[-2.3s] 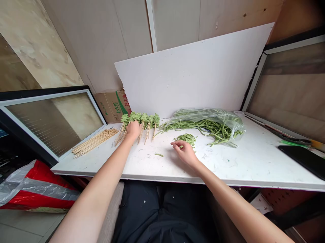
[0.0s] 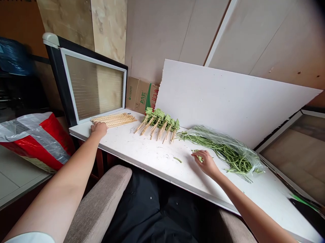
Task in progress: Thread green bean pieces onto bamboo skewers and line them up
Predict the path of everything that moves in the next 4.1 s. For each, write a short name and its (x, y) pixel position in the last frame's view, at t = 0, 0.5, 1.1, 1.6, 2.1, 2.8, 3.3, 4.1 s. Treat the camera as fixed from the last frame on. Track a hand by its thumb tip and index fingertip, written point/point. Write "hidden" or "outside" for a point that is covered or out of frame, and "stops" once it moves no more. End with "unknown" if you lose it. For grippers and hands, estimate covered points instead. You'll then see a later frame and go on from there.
bare bamboo skewer: hidden hidden (128, 108) (156, 119) (170, 137) (188, 142) stops
short green bean piece: (177, 159) (177, 159) (181, 154) (212, 142) (217, 140) (226, 140) (222, 140) (222, 140)
right hand: (195, 156)/(191, 156) (190, 157)/(187, 158) (181, 153)/(179, 154) (213, 144)/(207, 143) (220, 141)/(211, 141) (228, 141)/(220, 139) (224, 142)/(217, 140) (224, 142)/(218, 140)

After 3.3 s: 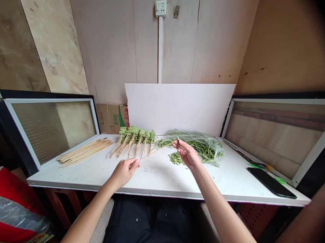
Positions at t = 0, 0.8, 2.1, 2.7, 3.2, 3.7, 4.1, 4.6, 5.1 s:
left hand: (140, 162)/(138, 168) (139, 162)/(138, 168) (138, 162)/(137, 167) (134, 161)/(135, 166) (135, 161)/(135, 166) (132, 164)/(135, 168) (133, 159)/(132, 162) (126, 166)/(131, 169) (127, 161)/(132, 161)

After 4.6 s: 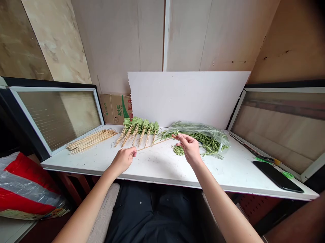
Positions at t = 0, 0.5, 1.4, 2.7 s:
short green bean piece: (177, 134) (180, 132) (179, 132) (171, 137)
left hand: (130, 155)/(135, 158) (132, 150)/(136, 151) (137, 150)/(140, 152) (133, 153)/(140, 154)

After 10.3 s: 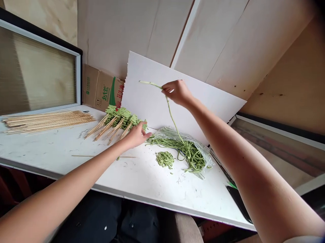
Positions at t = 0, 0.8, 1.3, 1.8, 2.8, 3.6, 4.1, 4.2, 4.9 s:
long green bean: (168, 105) (169, 110) (145, 65) (132, 44) (114, 112) (110, 162) (100, 165) stops
left hand: (152, 134)/(147, 126) (172, 109)/(172, 115) (148, 62)/(152, 72) (136, 40)/(140, 54) (104, 95)/(106, 102) (118, 141)/(113, 147) (140, 163)/(141, 152) (139, 163)/(140, 149) (138, 164)/(141, 153)
right hand: (161, 92)/(161, 92) (182, 153)/(184, 157) (195, 153)/(196, 155) unknown

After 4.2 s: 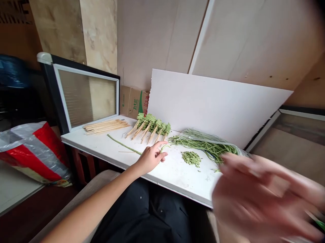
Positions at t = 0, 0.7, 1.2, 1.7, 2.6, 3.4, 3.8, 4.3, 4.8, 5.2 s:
left hand: (168, 154)/(167, 144) (167, 155)/(168, 147) (166, 149)/(166, 147) (168, 150)/(167, 148) (169, 157)/(167, 160) (168, 154)/(169, 156) (172, 160)/(172, 153) (172, 157)/(169, 149) (171, 156)/(170, 156) (170, 157)/(163, 166)

